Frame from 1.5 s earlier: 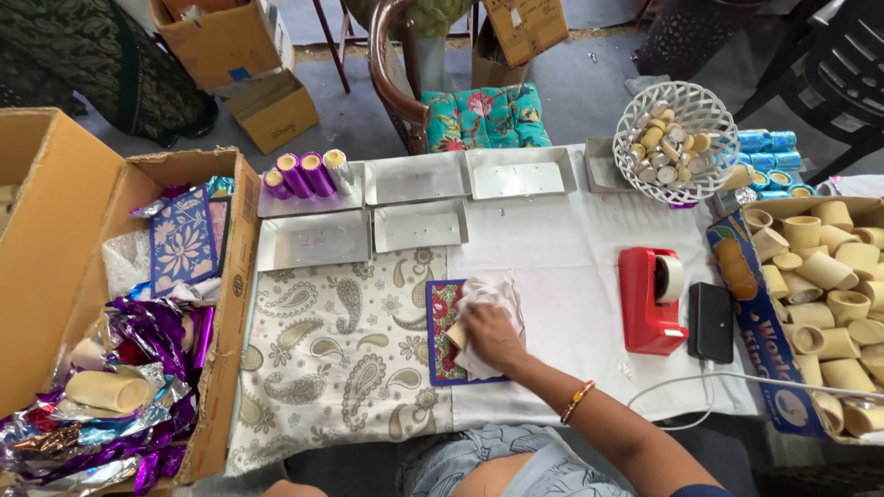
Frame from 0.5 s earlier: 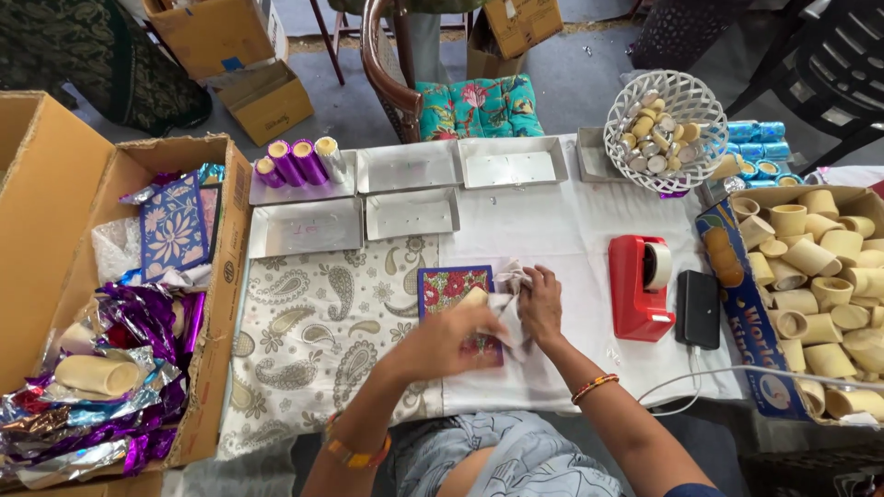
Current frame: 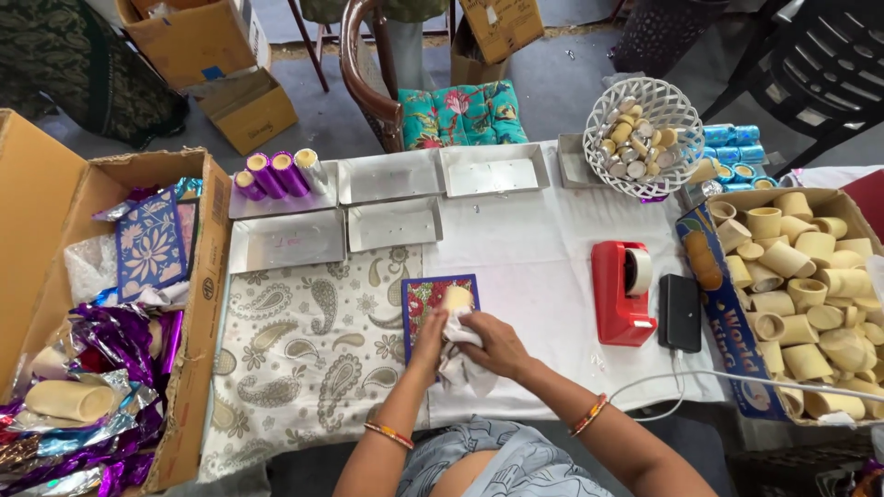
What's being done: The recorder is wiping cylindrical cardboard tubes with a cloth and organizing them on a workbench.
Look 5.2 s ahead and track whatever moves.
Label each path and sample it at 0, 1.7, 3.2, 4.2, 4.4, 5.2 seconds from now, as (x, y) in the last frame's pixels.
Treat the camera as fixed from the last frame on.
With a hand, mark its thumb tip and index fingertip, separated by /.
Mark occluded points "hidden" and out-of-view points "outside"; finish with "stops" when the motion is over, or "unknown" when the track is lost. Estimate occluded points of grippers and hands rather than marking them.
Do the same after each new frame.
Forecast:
cream cardboard tube: (456, 304) hidden (442, 343) (427, 342) (420, 316) (444, 335)
white wiping cloth: (466, 352) (459, 315) (455, 296) (436, 323) (462, 362) (452, 290)
left hand: (443, 315)/(445, 308) (260, 467)/(247, 439) (426, 319)/(446, 321) (409, 322)/(433, 318) (403, 318)/(436, 316) (424, 314)/(446, 313)
right hand: (463, 343)/(463, 317) (451, 343)/(448, 317) (441, 326)/(441, 308) (432, 348)/(429, 331) (447, 322)/(441, 320) (443, 305)/(446, 291)

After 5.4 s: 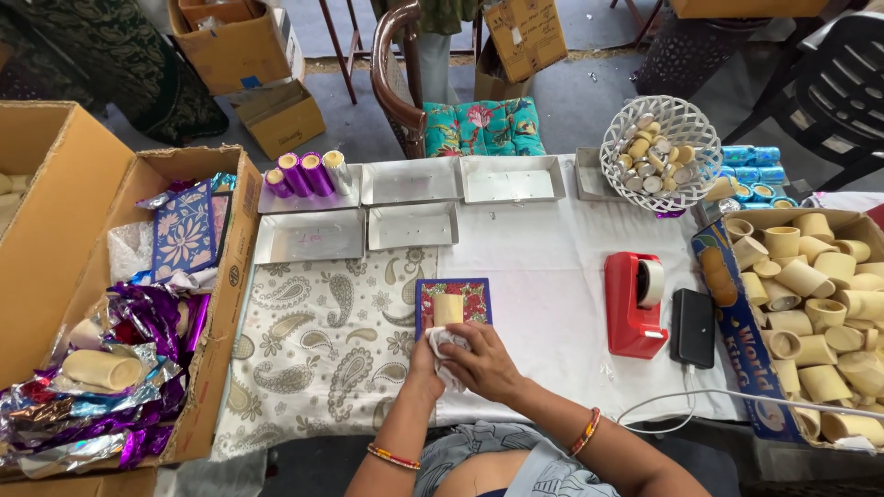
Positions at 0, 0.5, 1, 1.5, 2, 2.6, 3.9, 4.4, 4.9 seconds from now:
cream cardboard tube: (447, 313) (438, 306) (442, 317) (445, 329) (450, 325) (454, 321) (451, 326) (459, 333) (456, 336)
white wiping cloth: (446, 352) (443, 339) (471, 326) (477, 341) (457, 328) (462, 282) (458, 294) (467, 295) (462, 309)
left hand: (427, 318)/(460, 321) (418, 309)/(451, 308) (460, 331)/(443, 300) (463, 342)/(449, 307) (440, 318)/(443, 299) (449, 291)/(466, 299) (437, 303)/(457, 304) (447, 308)/(467, 310) (448, 304)/(469, 305)
right hand: (445, 358)/(443, 342) (446, 348)/(447, 326) (465, 310)/(463, 302) (473, 314)/(471, 307) (461, 325)/(465, 302) (458, 292)/(456, 274) (463, 312)/(462, 296) (470, 316)/(467, 302) (470, 321)/(465, 308)

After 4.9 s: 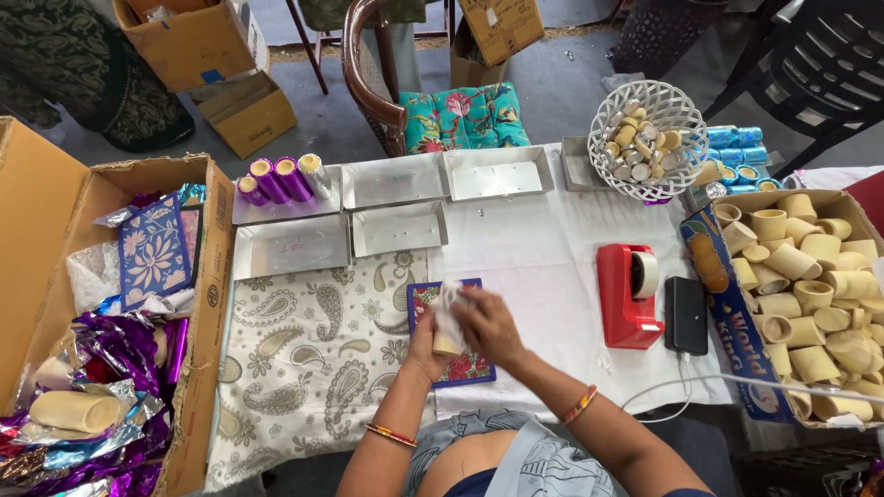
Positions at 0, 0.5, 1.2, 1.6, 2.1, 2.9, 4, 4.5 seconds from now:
cream cardboard tube: (446, 335) (451, 337) (443, 308) (452, 329) (473, 342) (461, 321) (454, 315) (447, 306)
white wiping cloth: (450, 309) (459, 302) (441, 341) (464, 307) (467, 315) (494, 353) (486, 338) (459, 318)
left hand: (436, 303)/(457, 302) (438, 305)/(458, 309) (424, 304)/(454, 308) (435, 307)/(456, 308) (451, 312)/(448, 314) (436, 313)/(431, 316) (436, 308)/(432, 315) (434, 309)/(437, 312)
right hand: (460, 321)/(454, 309) (463, 311)/(463, 300) (452, 348)/(446, 336) (465, 313)/(466, 298) (467, 307)/(465, 299) (475, 326)/(476, 306) (468, 337)/(470, 309) (461, 346)/(453, 328)

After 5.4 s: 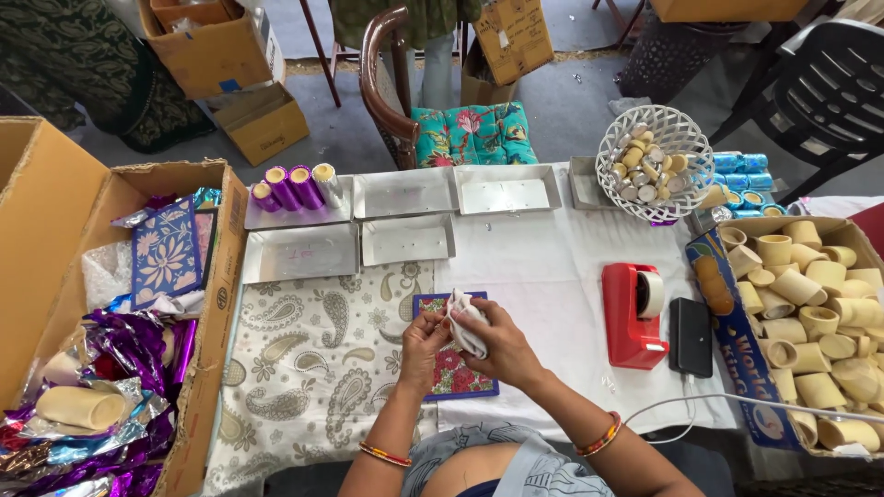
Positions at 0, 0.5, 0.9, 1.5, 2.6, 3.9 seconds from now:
white wiping cloth: (467, 326) (479, 337) (492, 362) (468, 324) (461, 322) (472, 338)
right hand: (464, 358)/(455, 310) (462, 352)/(460, 303) (474, 337)/(466, 311) (460, 360)/(456, 304) stops

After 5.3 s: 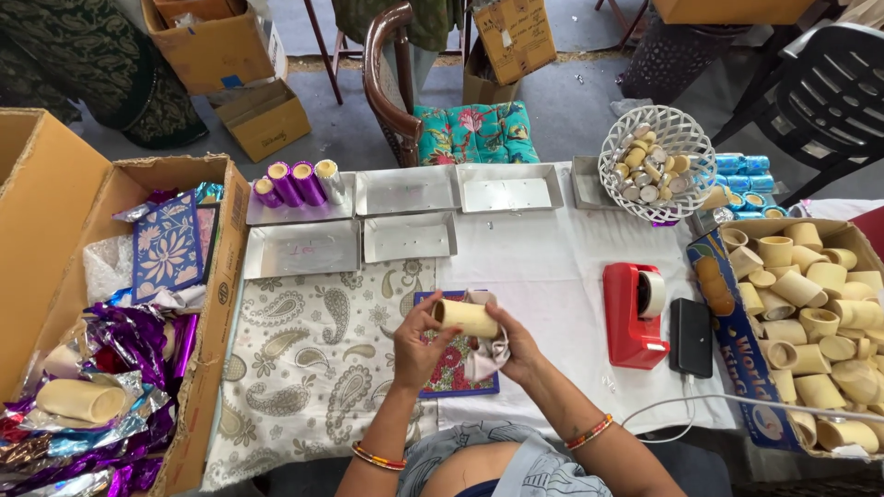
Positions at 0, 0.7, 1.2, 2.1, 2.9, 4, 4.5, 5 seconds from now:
cream cardboard tube: (467, 318) (442, 326) (457, 351) hidden hidden (466, 322) (431, 312) (461, 362)
white wiping cloth: (485, 353) (478, 309) (466, 308) (445, 307) (442, 300) (490, 309) (459, 333) (454, 305)
left hand: (457, 326)/(444, 326) (426, 314)/(438, 320) (444, 332)/(444, 331) (425, 315)/(428, 318) (422, 308)/(426, 316) (468, 341)/(454, 318) (417, 311)/(431, 312) (456, 332)/(470, 326)
right hand: (491, 306)/(473, 308) (468, 337)/(450, 313) (454, 377)/(443, 318) (441, 332)/(439, 309) (440, 325)/(432, 305) (481, 290)/(473, 293) (448, 352)/(446, 330) (447, 313)/(448, 290)

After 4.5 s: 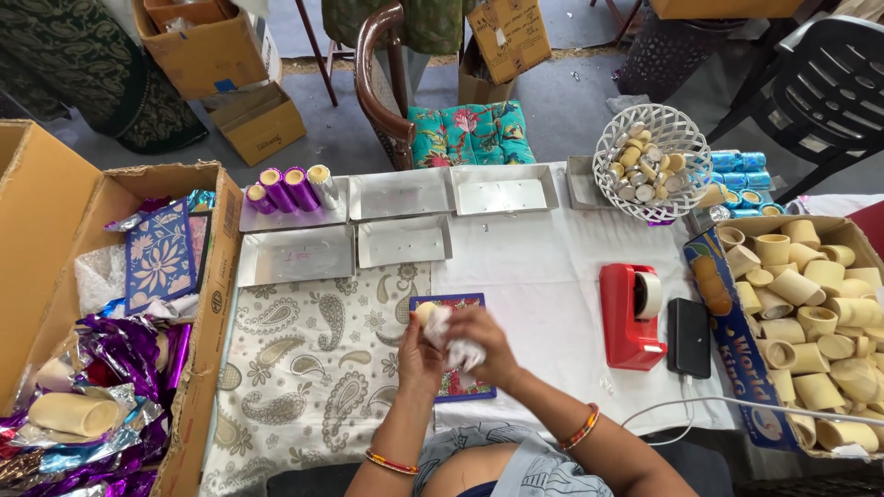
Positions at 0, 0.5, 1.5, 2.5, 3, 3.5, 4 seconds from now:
cream cardboard tube: (428, 316) (458, 368) (455, 352) (453, 352) (446, 364) (457, 336) hidden
white wiping cloth: (456, 340) (451, 311) (478, 331) (487, 318) (467, 339) (487, 350) (429, 313)
left hand: (414, 316)/(429, 316) (454, 337)/(467, 331) (455, 334)/(450, 324) (438, 332)/(470, 335) (444, 339)/(451, 333) (467, 351)/(451, 325) (416, 314)/(436, 307)
right hand: (445, 358)/(443, 337) (444, 319)/(444, 296) (471, 297)/(464, 294) (472, 311)/(474, 300) (474, 336)/(460, 322) (476, 321)/(462, 327) (432, 360)/(429, 318)

